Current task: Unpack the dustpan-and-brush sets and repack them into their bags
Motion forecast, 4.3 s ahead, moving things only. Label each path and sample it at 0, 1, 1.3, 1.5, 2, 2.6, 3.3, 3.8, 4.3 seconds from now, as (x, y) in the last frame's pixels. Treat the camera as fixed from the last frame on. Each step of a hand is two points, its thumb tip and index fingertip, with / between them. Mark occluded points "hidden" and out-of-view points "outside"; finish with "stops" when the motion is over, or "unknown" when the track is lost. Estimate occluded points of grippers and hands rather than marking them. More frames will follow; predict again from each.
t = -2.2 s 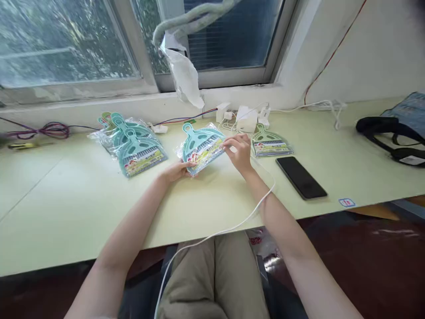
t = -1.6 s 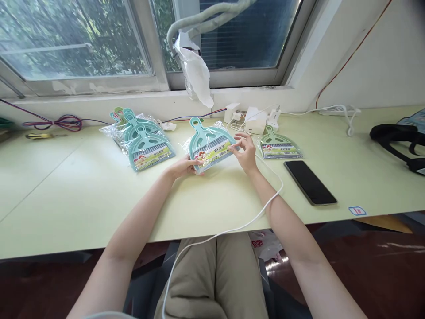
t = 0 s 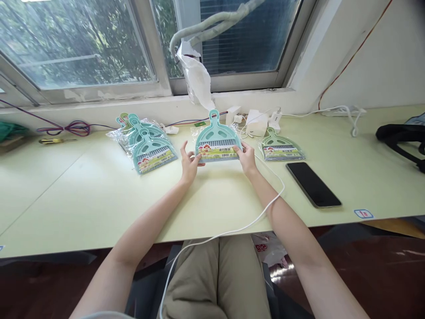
left hand: (202, 154)/(191, 141) (206, 154)/(196, 148) (204, 154)/(194, 146) (205, 155)/(194, 146) (209, 157)/(192, 147) (208, 156)/(191, 148) (198, 152)/(194, 146) (196, 150)/(197, 149) (203, 151)/(199, 151)
right hand: (233, 144)/(231, 141) (229, 146)/(227, 141) (219, 154)/(226, 143) (218, 155)/(230, 143) (217, 154)/(231, 143) (218, 153)/(233, 138) (228, 149)/(230, 136) (229, 145)/(230, 137) (233, 143)/(232, 136)

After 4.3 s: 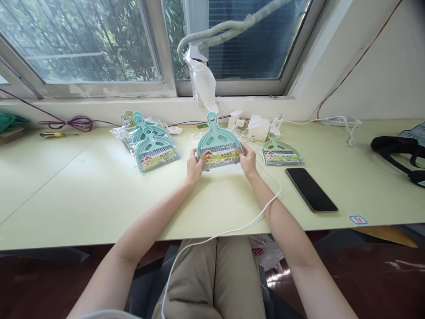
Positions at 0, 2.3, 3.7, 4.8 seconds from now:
bagged teal dustpan-and-brush set: (217, 146) (295, 150) (278, 151) (282, 153)
left hand: (207, 152)/(202, 152) (205, 156)/(209, 159) (206, 158)/(209, 160) (143, 153)/(132, 149)
right hand: (236, 146)/(235, 139) (315, 153)/(318, 148) (300, 149)/(307, 142) (217, 167)/(210, 167)

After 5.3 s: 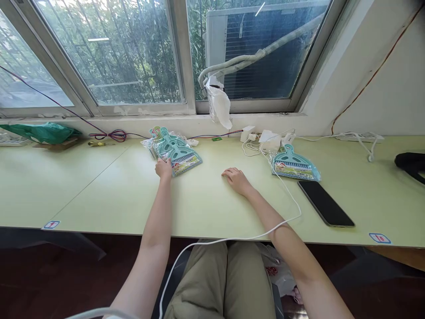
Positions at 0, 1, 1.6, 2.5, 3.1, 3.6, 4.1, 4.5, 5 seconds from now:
teal dustpan: (179, 155) (222, 156) (224, 156) (222, 163) (222, 170) (234, 161) (226, 161) (211, 157) (207, 154)
teal hand brush with grey bristles: (179, 153) (221, 154) (222, 155) (221, 162) (221, 169) (233, 160) (225, 159) (211, 157) (207, 155)
colourful paper label card: (184, 163) (226, 164) (228, 164) (228, 165) (230, 170) (241, 162) (234, 162) (225, 181) (215, 189)
clear plastic bag: (181, 158) (222, 158) (223, 159) (220, 163) (209, 171) (175, 158) (182, 166) stops
left hand: (169, 158)/(167, 161) (213, 164)/(212, 159) (213, 165)/(214, 158) (199, 153)/(203, 157) (203, 159)/(202, 159) (165, 158)/(148, 152) (217, 162)/(217, 164) (201, 155)/(202, 157) (197, 155)/(198, 157)
right hand: (228, 177)/(221, 177) (229, 169)/(226, 171) (234, 163)/(239, 163) (232, 163)/(238, 163) (235, 167)/(236, 162) (246, 163)/(249, 160) (239, 162)/(241, 160) (242, 165)/(238, 166) (218, 186)/(212, 181)

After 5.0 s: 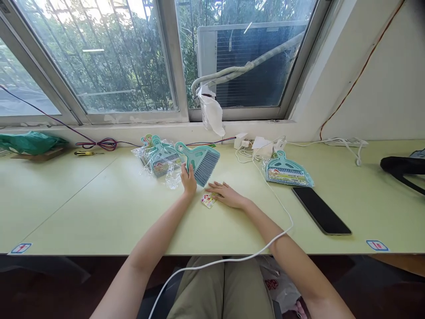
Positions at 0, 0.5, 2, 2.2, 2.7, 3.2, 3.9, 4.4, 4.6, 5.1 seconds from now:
colourful paper label card: (210, 198) (233, 180) stops
left hand: (190, 164)/(191, 166) (193, 165)/(194, 166) (192, 163)/(194, 167) (192, 163)/(193, 166) (191, 163)/(193, 167) (191, 163)/(193, 166) (188, 163)/(190, 166) (187, 162)/(190, 166) (186, 162)/(189, 166) (180, 166)/(183, 165)
right hand: (212, 195)/(206, 191) (237, 177)/(237, 175) (284, 178)/(284, 178) (280, 177)/(279, 177) (276, 175)/(270, 172) (287, 178)/(284, 173) (274, 174)/(306, 169) stops

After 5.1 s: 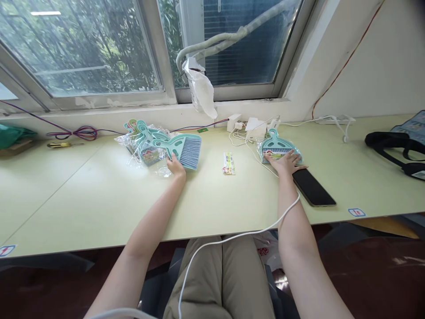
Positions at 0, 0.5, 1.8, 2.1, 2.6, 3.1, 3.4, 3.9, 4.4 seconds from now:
teal dustpan: (184, 150) (184, 150) (186, 150) (192, 149) (215, 154) (213, 152) (195, 147) (210, 173) (208, 173)
teal hand brush with grey bristles: (185, 150) (185, 150) (187, 151) (192, 150) (221, 152) (227, 163) (248, 149) (245, 175) (242, 175)
left hand: (171, 152)/(174, 152) (172, 153)/(174, 152) (174, 152)/(177, 153) (177, 149)/(181, 152) (214, 163)/(211, 156) (200, 154)/(202, 152) (173, 143)/(181, 150) (197, 160)/(197, 165) (195, 158)/(199, 163)
right hand: (267, 155)/(295, 150) (264, 153)/(270, 146) (256, 151)/(263, 141) (255, 147)/(259, 134) (218, 160)/(220, 152) (223, 159)/(228, 159) (250, 140)/(247, 147) (240, 166)/(246, 167) (245, 158)/(246, 161)

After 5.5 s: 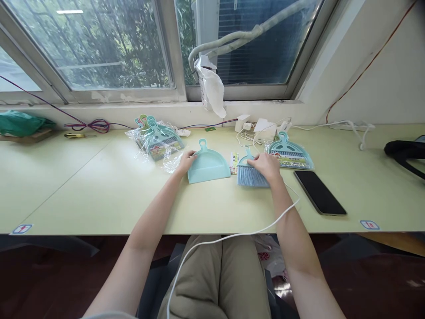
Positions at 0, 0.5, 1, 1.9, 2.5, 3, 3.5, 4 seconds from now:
teal dustpan: (208, 166) (222, 179) (227, 177) (225, 174) (211, 152) (214, 154) (216, 152) (219, 153)
teal hand brush with grey bristles: (251, 170) (227, 175) (227, 175) (225, 171) (211, 152) (214, 154) (215, 150) (217, 151)
colourful paper label card: (234, 164) hidden hidden hidden (235, 163) (238, 150) (222, 157) (222, 157)
left hand: (197, 156)/(199, 155) (223, 162)/(223, 163) (222, 161)/(222, 164) (221, 166)/(219, 167) (206, 154)/(204, 151) (211, 155)/(207, 152) (216, 157)/(211, 152) (219, 161)/(211, 151)
right hand: (248, 161)/(253, 163) (229, 163)/(232, 166) (227, 162)/(228, 160) (239, 149)/(233, 154) (235, 163)/(234, 160) (242, 147)/(241, 143) (219, 161)/(224, 150) (228, 155)/(230, 152)

